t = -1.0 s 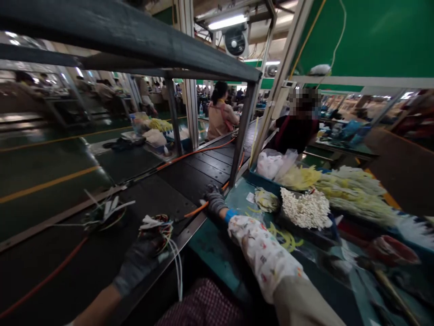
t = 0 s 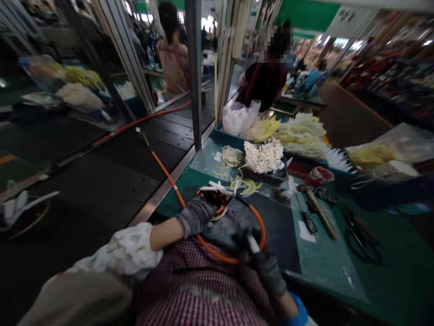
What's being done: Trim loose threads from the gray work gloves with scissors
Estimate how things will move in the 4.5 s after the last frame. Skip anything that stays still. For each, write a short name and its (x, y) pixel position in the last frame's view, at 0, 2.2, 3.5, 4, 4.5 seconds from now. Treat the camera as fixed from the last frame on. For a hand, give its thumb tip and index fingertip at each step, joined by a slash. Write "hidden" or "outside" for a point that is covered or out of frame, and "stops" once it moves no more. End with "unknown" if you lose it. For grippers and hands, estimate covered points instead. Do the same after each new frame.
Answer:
left hand: (212, 223)/(220, 207) (235, 204)/(237, 206) (228, 223)/(239, 209) (214, 169)/(213, 168) (221, 169)/(221, 168)
right hand: (252, 230)/(249, 219) (230, 202)/(226, 197) (256, 200)/(250, 196) (222, 205)/(219, 202) (220, 205)/(217, 201)

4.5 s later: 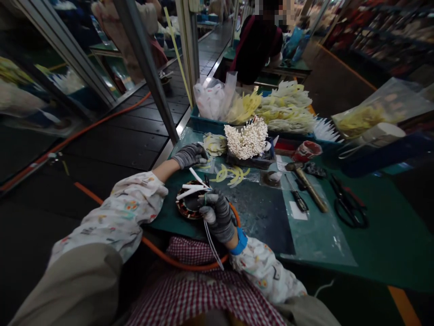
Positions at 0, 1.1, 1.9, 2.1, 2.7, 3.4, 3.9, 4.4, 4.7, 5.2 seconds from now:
wound motor stator with orange cable: (193, 200) (200, 203) (195, 205) (194, 203) (194, 201) (193, 211) (193, 213) (194, 215) (193, 212) (199, 217)
left hand: (205, 161)/(205, 160) (209, 181)/(213, 181) (220, 190)/(217, 186) (211, 181)/(208, 177) (200, 193)/(205, 185) (188, 211)/(186, 197) (183, 218)/(180, 200) (186, 239)/(179, 201) (187, 233)/(178, 198) (196, 245)/(186, 203)

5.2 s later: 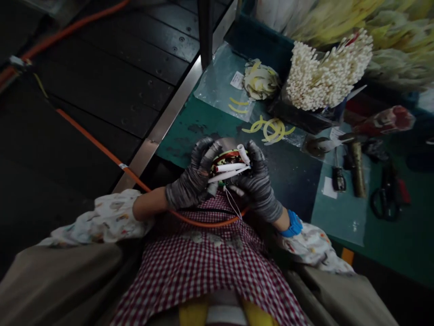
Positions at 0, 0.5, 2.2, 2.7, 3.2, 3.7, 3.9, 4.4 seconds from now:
wound motor stator with orange cable: (229, 166) (230, 165) (244, 159) (229, 145) (228, 146) (226, 146) stops
thin white tie string: hidden hidden hidden hidden hidden (302, 153) (253, 163) (238, 153)
left hand: (222, 192)/(221, 147) (233, 182)/(226, 142) (234, 173)/(242, 136) (221, 150)/(226, 153) unknown
right hand: (226, 178)/(248, 144) (230, 175)/(253, 144) (239, 172)/(249, 148) (260, 139)/(251, 136) (319, 108)/(327, 103) (351, 132)/(353, 133) (296, 158)/(295, 162) (236, 156)/(232, 152)

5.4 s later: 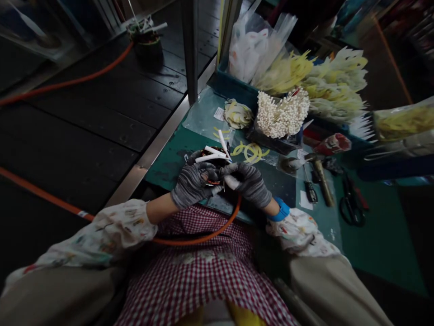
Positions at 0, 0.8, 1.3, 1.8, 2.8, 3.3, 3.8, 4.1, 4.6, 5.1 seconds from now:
wound motor stator with orange cable: (212, 169) (212, 170) (214, 170) (211, 168) (201, 163) stops
thin white tie string: hidden hidden hidden hidden (253, 129) (218, 187) (208, 192) (212, 186) (211, 172) (207, 180)
left hand: (221, 183)/(216, 180) (222, 183)/(218, 178) (221, 182)/(216, 179) (198, 175)/(212, 176) (205, 179)/(201, 174) (209, 182)/(203, 175) (204, 183)/(207, 172) (205, 180)/(203, 173) stops

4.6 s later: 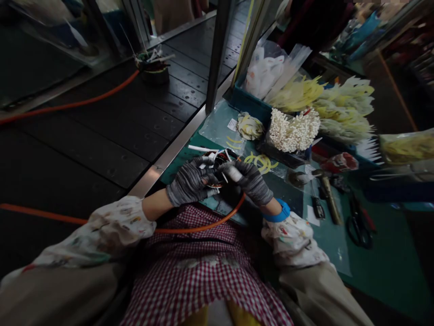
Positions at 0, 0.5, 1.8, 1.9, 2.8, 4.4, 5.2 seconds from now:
wound motor stator with orange cable: (216, 169) (216, 169) (214, 167) (216, 169) (221, 188) (245, 183) (241, 181)
thin white tie string: (224, 178) (220, 185) hidden hidden (220, 222) (248, 211) (253, 198)
left hand: (218, 187)/(217, 178) (217, 188)/(215, 178) (215, 163)/(213, 154) (220, 161)/(218, 152) (217, 194)/(227, 176) (260, 172)/(258, 165) (241, 186)/(247, 165)
right hand: (226, 168)/(221, 169) (221, 176)/(219, 173) (300, 176)/(306, 178) (306, 173)/(311, 177) (222, 212)/(221, 202) (256, 191)/(260, 196) unknown

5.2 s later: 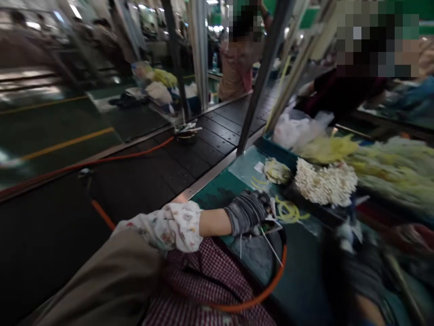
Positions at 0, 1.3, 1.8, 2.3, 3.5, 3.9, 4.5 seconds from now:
wound motor stator with orange cable: (259, 222) (66, 217) hidden hidden hidden hidden hidden
curved yellow insulation strip: hidden hidden hidden hidden (389, 231) outside hidden
left hand: (258, 228)/(267, 207) (132, 279)/(146, 247) unknown

